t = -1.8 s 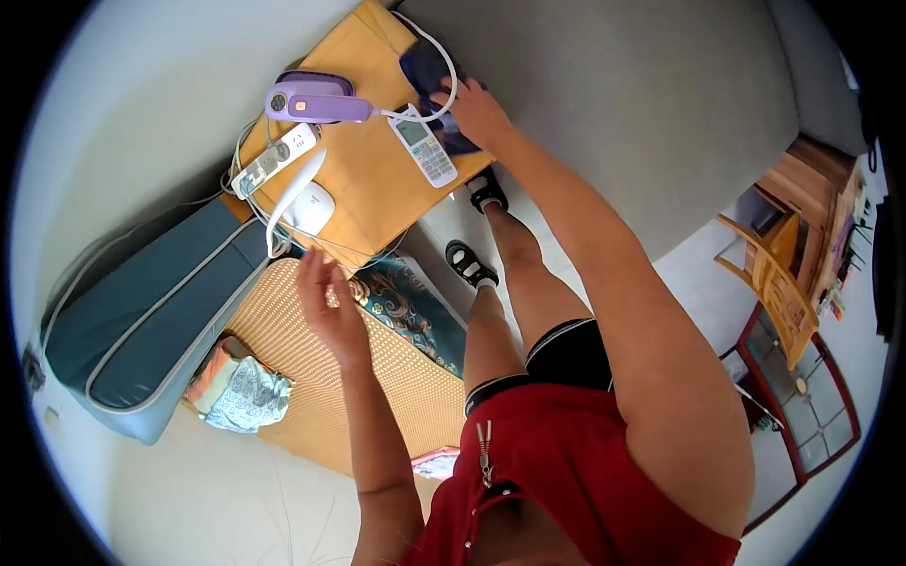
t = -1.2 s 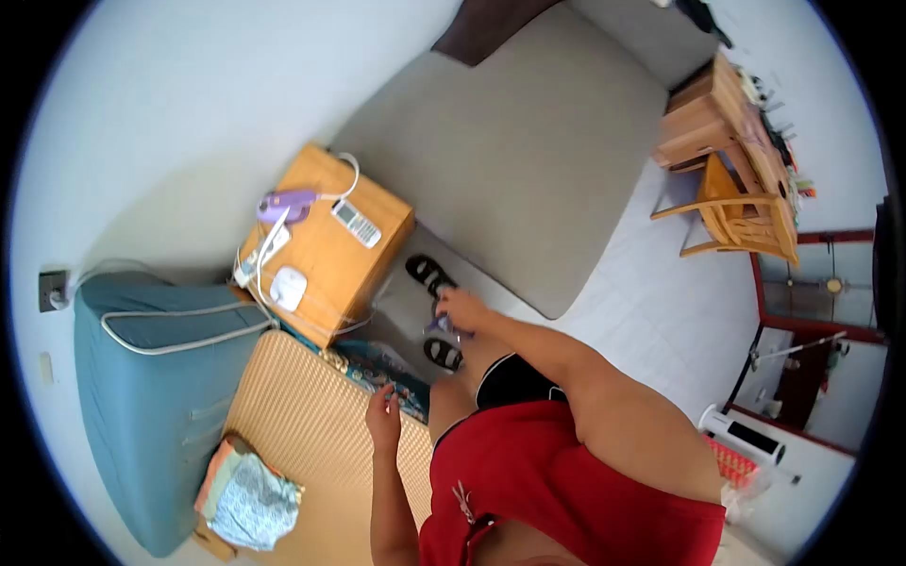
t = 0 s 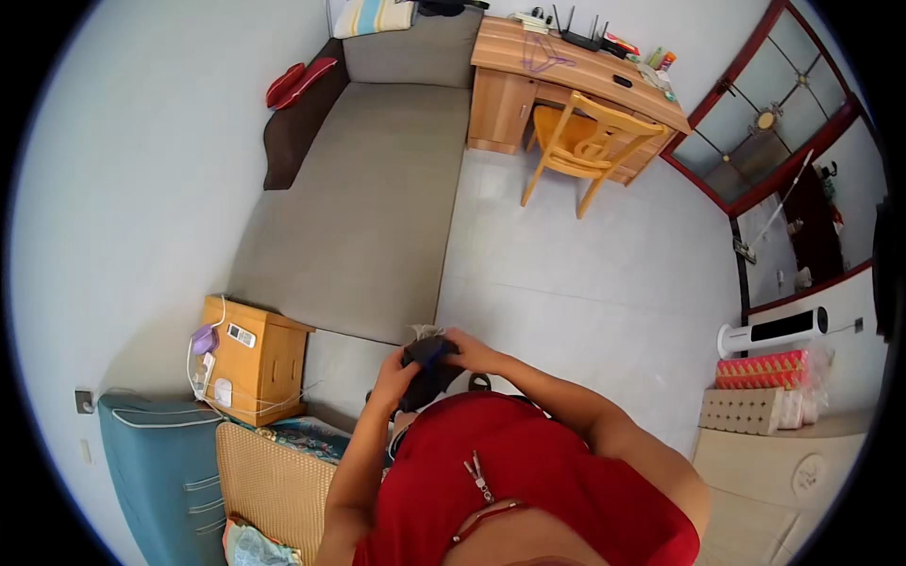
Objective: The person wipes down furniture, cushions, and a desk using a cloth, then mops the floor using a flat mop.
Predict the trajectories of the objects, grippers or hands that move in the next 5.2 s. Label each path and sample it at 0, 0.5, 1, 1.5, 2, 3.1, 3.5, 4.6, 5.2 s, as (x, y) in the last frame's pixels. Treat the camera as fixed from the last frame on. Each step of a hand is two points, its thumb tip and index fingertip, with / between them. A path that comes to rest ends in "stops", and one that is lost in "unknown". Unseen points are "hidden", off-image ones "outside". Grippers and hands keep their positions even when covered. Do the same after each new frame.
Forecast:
dark gray cloth with blue trim: (428, 368) (501, 278) (476, 173) (498, 105) (496, 21) (490, 29) (486, 34) (475, 46) (475, 50)
left hand: (421, 361)/(423, 349) (475, 261)/(479, 261) (443, 150)/(442, 154) (490, 98)/(489, 99) (430, 106)/(429, 112) (430, 63)/(428, 70) (434, 64)/(432, 70) (348, 104)/(349, 107) (321, 125)/(323, 129)
right hand: (441, 363)/(434, 339) (556, 274)/(543, 258) (520, 182)/(510, 166) (500, 94)/(492, 92) (509, 17)/(510, 16) (486, 32)/(491, 27) unknown

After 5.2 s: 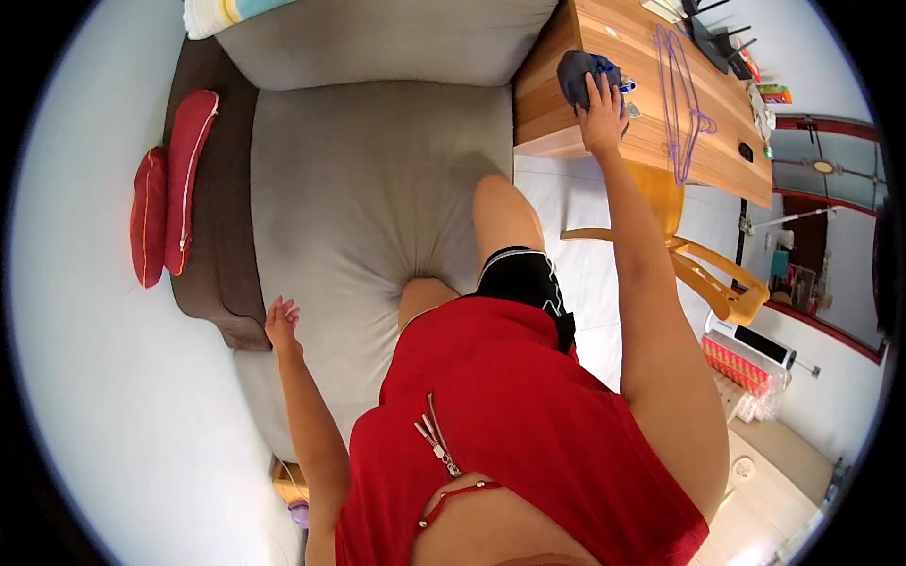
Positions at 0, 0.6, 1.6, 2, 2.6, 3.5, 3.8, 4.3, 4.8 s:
dark gray cloth with blue trim: (587, 81) (591, 77) (365, 113) (467, 101) (480, 162) outside outside stops
left hand: (278, 300)/(281, 294) (273, 275)/(274, 268) (329, 301)/(329, 298) (334, 288)/(335, 286) (333, 267)/(332, 265) (178, 206)/(141, 208) (189, 207)/(145, 208) (186, 204)/(147, 206) (161, 193)/(146, 203)
right hand: (578, 106)/(588, 75) (582, 101)/(594, 77) (356, 131)/(346, 125) (464, 119)/(467, 103) (482, 158)/(479, 154) outside outside outside outside

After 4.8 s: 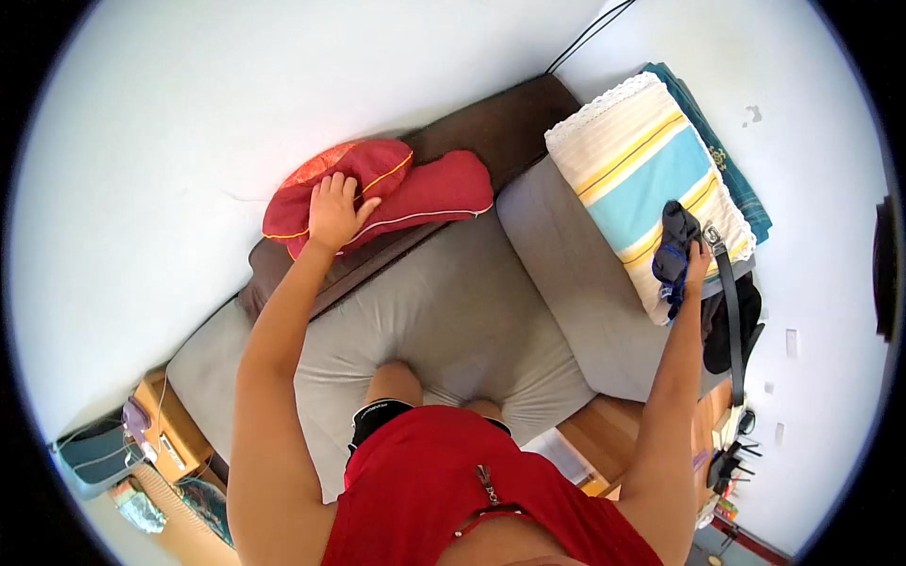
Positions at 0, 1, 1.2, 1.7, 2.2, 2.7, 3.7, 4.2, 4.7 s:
dark gray cloth with blue trim: (675, 255) (476, 124) (483, 122) (551, 88) (574, 104) (493, 110) (527, 198) (528, 287) (514, 283)
red oval cushion with orange patterned panel: (337, 184) (337, 184) (337, 184) (337, 184) (337, 184) (337, 184) (335, 184) (418, 61) (502, 118)
long red bone-shaped pillow: (413, 198) (413, 198) (413, 198) (413, 198) (413, 198) (413, 198) (413, 198) (413, 198) (391, 207)
left hand: (377, 206)/(353, 181) (395, 204)/(365, 161) (394, 203)/(366, 163) (394, 206)/(365, 169) (393, 202)/(365, 169) (393, 200)/(365, 166) (351, 192)/(345, 186) (434, 31)/(425, 28) (407, 221)/(407, 167)
right hand: (692, 239)/(691, 232) (486, 117)/(518, 97) (452, 123)/(470, 107) (539, 79)/(554, 78) (559, 94)/(580, 101) (469, 113)/(479, 109) (562, 171)/(537, 166) (551, 262)/(529, 261) (531, 256)/(512, 257)

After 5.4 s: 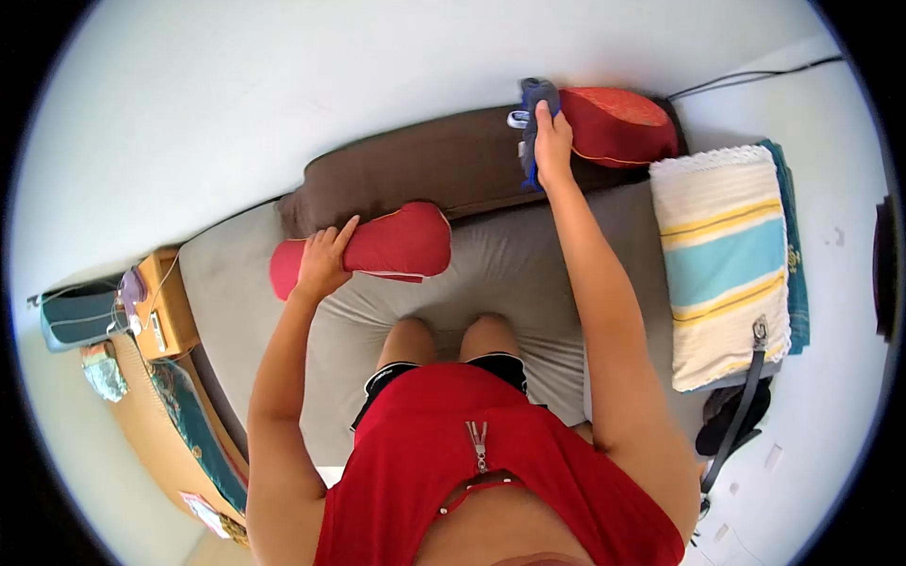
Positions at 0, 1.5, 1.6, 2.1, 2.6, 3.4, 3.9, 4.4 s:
dark gray cloth with blue trim: (535, 130) (398, 171) (400, 171) (518, 163) (494, 136) (433, 202) (443, 178) (433, 275)
long red bone-shaped pillow: (362, 250) (369, 298) (371, 302) (358, 262) (377, 256) (374, 269) (335, 257) (537, 97)
left hand: (344, 267)/(356, 215) (353, 315)/(352, 275) (356, 318)/(356, 280) (340, 282)/(338, 235) (348, 268)/(348, 220) (340, 280)/(341, 242) (292, 298)/(285, 251) (475, 153)/(458, 84)
right hand: (538, 103)/(532, 107) (384, 191)/(384, 160) (388, 188)/(384, 161) (537, 164)/(535, 149) (482, 130)/(486, 118) (445, 221)/(436, 211) (437, 201)/(438, 195) (421, 244)/(426, 232)

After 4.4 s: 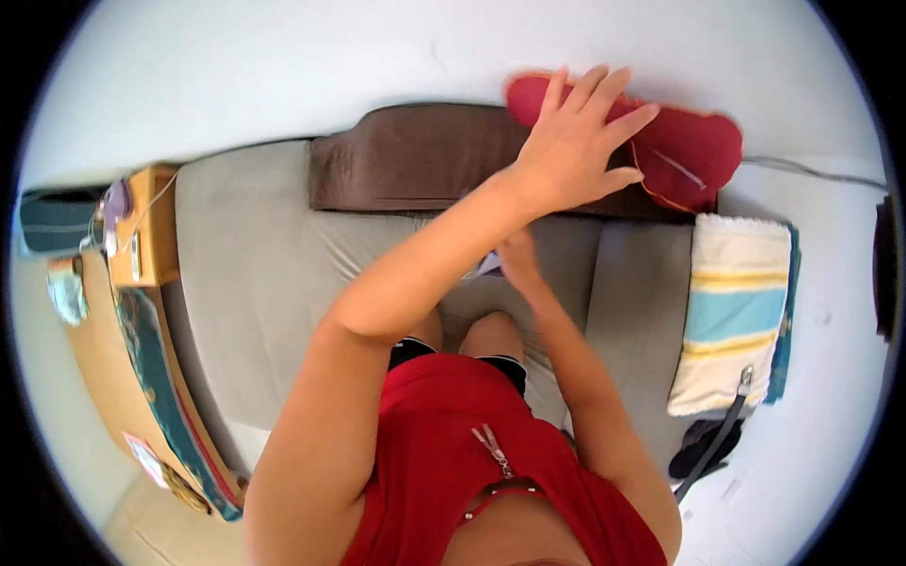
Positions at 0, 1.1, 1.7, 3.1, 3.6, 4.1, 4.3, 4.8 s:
dark gray cloth with blue trim: (490, 262) (392, 111) (300, 170) (314, 239) (354, 198) (461, 190) (546, 239) (679, 424)
left hand: (633, 170)/(652, 109) (386, 130)/(381, 111) (296, 184)/(292, 176) (307, 239)/(310, 228) (354, 195)/(353, 184) (451, 189)/(454, 179) (542, 223)/(555, 232) (708, 385)/(719, 370)
right hand: (487, 228)/(490, 217) (467, 142)/(478, 122) (463, 152)/(474, 126) (469, 161)/(479, 128) (464, 160)/(478, 133) (472, 164)/(475, 150) (534, 254)/(554, 231) (662, 431)/(671, 426)

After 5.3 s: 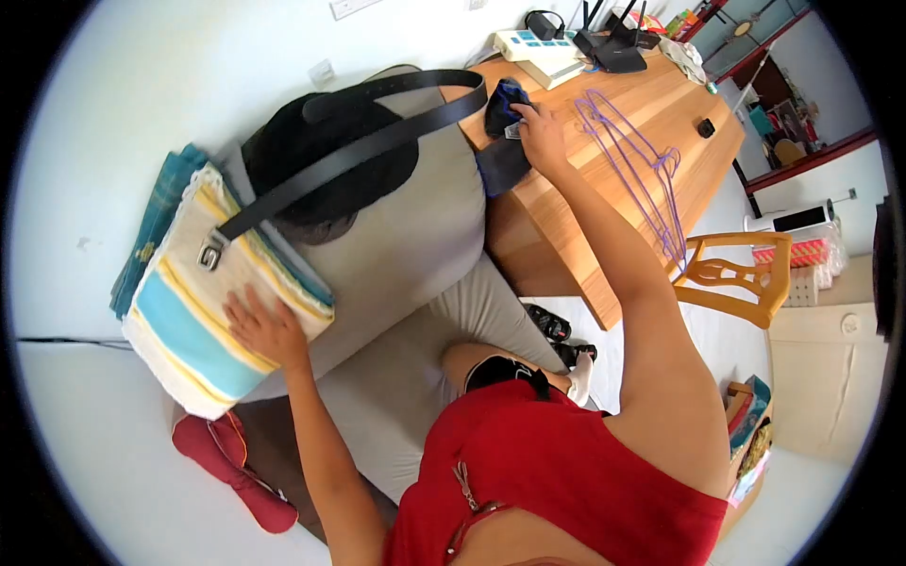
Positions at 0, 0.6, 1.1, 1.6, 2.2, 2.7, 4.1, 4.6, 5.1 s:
dark gray cloth with blue trim: (505, 134) (484, 154) (471, 136) (467, 129) (577, 269) (576, 276) (590, 262) (576, 248) (570, 252)
left hand: (276, 297)/(247, 284) (273, 295)/(245, 282) (271, 299)/(246, 285) (276, 299)/(247, 282) (279, 299)/(244, 278) (261, 289)/(235, 267) (566, 307)/(529, 292) (586, 305)/(557, 302) (581, 305)/(557, 303)
right hand: (523, 124)/(514, 107) (487, 139)/(477, 123) (465, 107)/(450, 94) (462, 111)/(458, 99) (592, 274)/(583, 255) (587, 267)/(581, 252) (595, 274)/(590, 253) (587, 277)/(576, 252) (580, 280)/(570, 258)

